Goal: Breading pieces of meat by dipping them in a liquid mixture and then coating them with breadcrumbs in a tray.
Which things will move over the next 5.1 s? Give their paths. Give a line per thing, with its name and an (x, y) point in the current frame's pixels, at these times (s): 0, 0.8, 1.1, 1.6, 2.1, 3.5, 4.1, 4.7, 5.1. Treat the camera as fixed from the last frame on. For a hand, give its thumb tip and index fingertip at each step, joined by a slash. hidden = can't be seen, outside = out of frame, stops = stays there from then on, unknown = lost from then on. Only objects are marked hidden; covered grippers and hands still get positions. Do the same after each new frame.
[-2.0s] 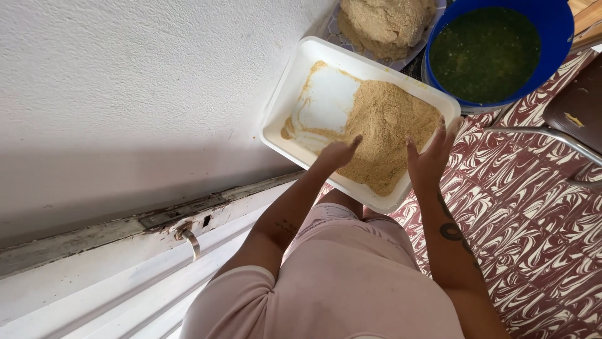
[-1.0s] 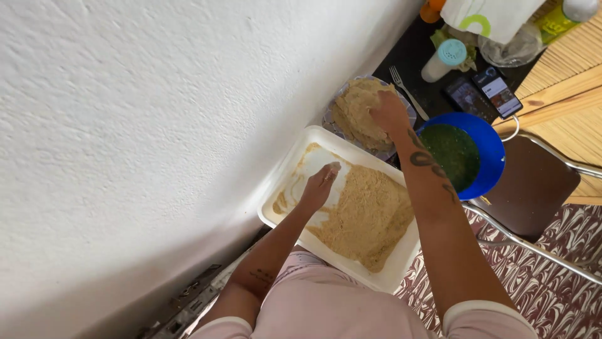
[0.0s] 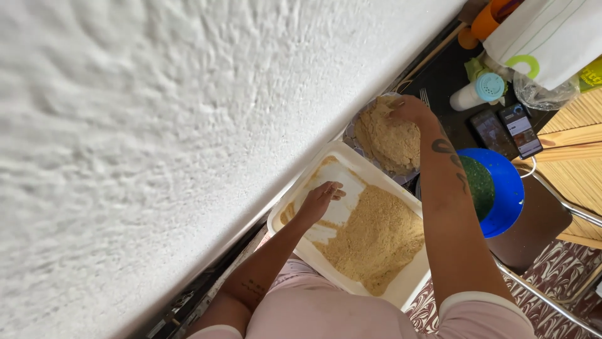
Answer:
breaded meat cutlet: (392, 134) (393, 135) (393, 136) (391, 135) (397, 135) (402, 129) (443, 120) (332, 204) (321, 197)
left hand: (335, 183)/(342, 186) (332, 192)/(338, 195) (331, 196)/(337, 199) (377, 161)/(369, 151) (390, 111)/(384, 126) (409, 142)/(398, 114) (433, 139)/(444, 107) (326, 217)/(342, 187) (324, 196)/(341, 171)
right hand: (385, 116)/(390, 106) (391, 126)/(393, 110) (392, 129)/(392, 112) (390, 138)/(388, 113) (403, 139)/(412, 129) (410, 138)/(409, 111) (443, 136)/(453, 117) (336, 222)/(346, 204) (333, 197)/(350, 180)

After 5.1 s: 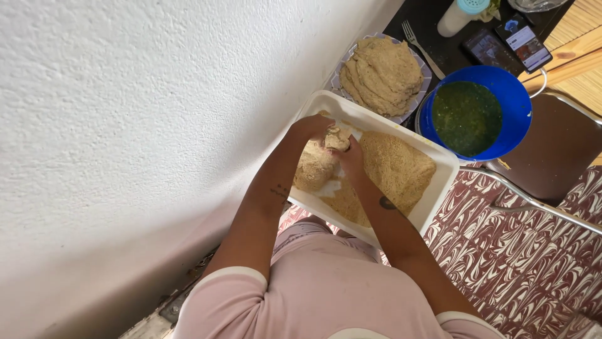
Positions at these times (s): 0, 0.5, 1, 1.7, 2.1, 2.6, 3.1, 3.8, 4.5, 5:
breaded meat cutlet: (320, 156) (322, 154) (341, 149) stops
breaded meat cutlet: (385, 73) (385, 73) (385, 73) (385, 73) (385, 73) (387, 89) (387, 89) (389, 86) (386, 73) (404, 48)
left hand: (321, 154)/(335, 127) (336, 126)/(344, 107) (400, 75)/(410, 60) (406, 68)/(412, 72) (404, 67)/(417, 71) (408, 75)/(414, 86) (406, 81)/(412, 88) (402, 68)/(400, 77) (397, 51)/(398, 55) (409, 7)/(417, 11)
right hand: (327, 151)/(342, 132) (328, 160)/(337, 147) (357, 196)/(362, 183) (394, 226)/(399, 226) (392, 227)/(397, 227) (388, 226)/(392, 229) (390, 226)/(393, 229) (390, 226)/(392, 229) (389, 227)/(391, 230) (390, 231)/(396, 225)

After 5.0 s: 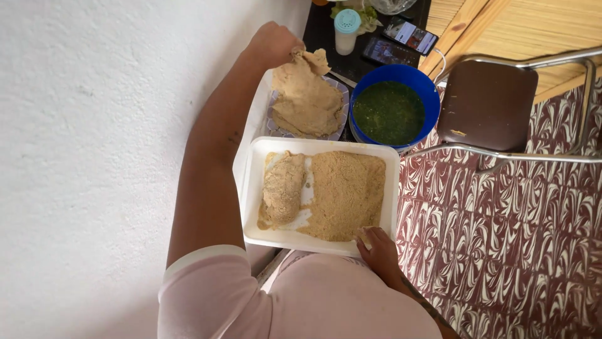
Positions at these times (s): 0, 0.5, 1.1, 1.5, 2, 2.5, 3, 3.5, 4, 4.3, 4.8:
breaded meat cutlet: (301, 85) (283, 125) (278, 205) (284, 190) stops
breaded meat cutlet: hidden (307, 101) (307, 101) (307, 101) (307, 101) (307, 101) (307, 101) (300, 99) (304, 108) (309, 114) (301, 113)
left hand: (290, 54)/(298, 54) (278, 117)/(285, 96) (272, 198)/(279, 186) (279, 174)/(287, 162) (297, 176)/(284, 162) (326, 127)/(325, 119) (325, 123)/(330, 118) (314, 123)/(327, 117) (313, 119)/(321, 116) (305, 118)/(311, 116) (304, 115)/(307, 107)

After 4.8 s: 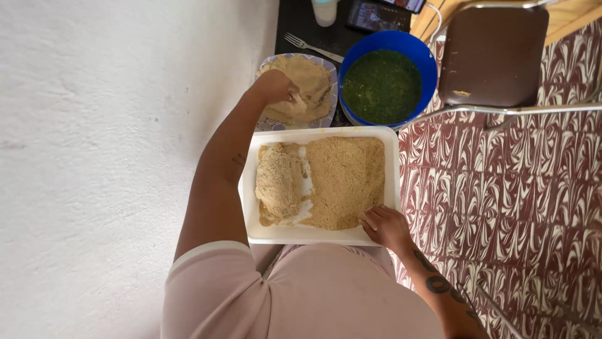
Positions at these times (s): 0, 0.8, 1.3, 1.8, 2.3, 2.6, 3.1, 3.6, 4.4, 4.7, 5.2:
breaded meat cutlet: (292, 102) (270, 183) (282, 179) (280, 183) (280, 183) (280, 183) (280, 183) (280, 183) (280, 183) (280, 183) hidden
breaded meat cutlet: hidden (289, 86) (289, 86) (289, 86) (289, 86) (289, 86) (296, 90) (282, 84) (282, 108) (281, 208) (281, 185)
left hand: (295, 103)/(296, 94) (269, 184)/(273, 176) (276, 164)/(266, 153) (295, 167)/(285, 149) (321, 84)/(324, 76) (316, 84)/(323, 78) (304, 83)/(306, 82) (282, 66)/(291, 65) (274, 97)/(280, 83) (270, 198)/(276, 186) (276, 166)/(281, 154)

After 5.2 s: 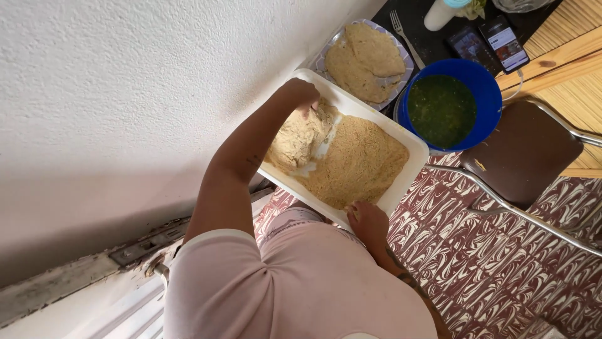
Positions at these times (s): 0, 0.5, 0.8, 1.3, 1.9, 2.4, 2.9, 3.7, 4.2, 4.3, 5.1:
breaded meat cutlet: (353, 75) (353, 75) (353, 75) (353, 75) (357, 79) (384, 57) (316, 118) (303, 123) (300, 131) stops
left hand: (305, 117)/(316, 110) (312, 133)/(310, 115) (331, 100)/(331, 83) (343, 64)/(334, 51) (335, 67)/(329, 59) (368, 48)/(369, 42) (305, 105)/(313, 101) (316, 134)/(309, 112) (359, 54)/(355, 30) (363, 48)/(356, 25) (363, 36)/(355, 32)

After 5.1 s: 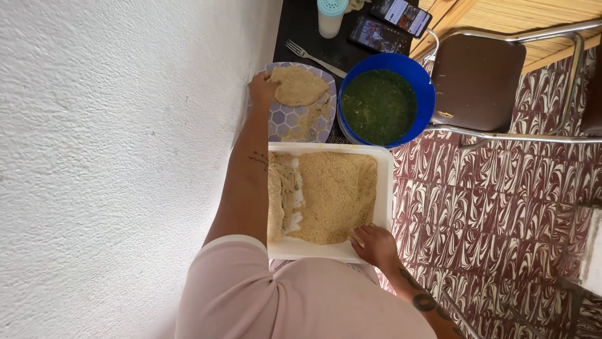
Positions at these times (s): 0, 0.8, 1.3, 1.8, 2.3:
breaded meat cutlet: (298, 86) (306, 86) (272, 228) (267, 205) (268, 202)
left hand: (279, 77)/(270, 76) (296, 72)/(292, 74) (263, 229)/(272, 218) (260, 178)/(259, 165) (282, 188)/(264, 174)

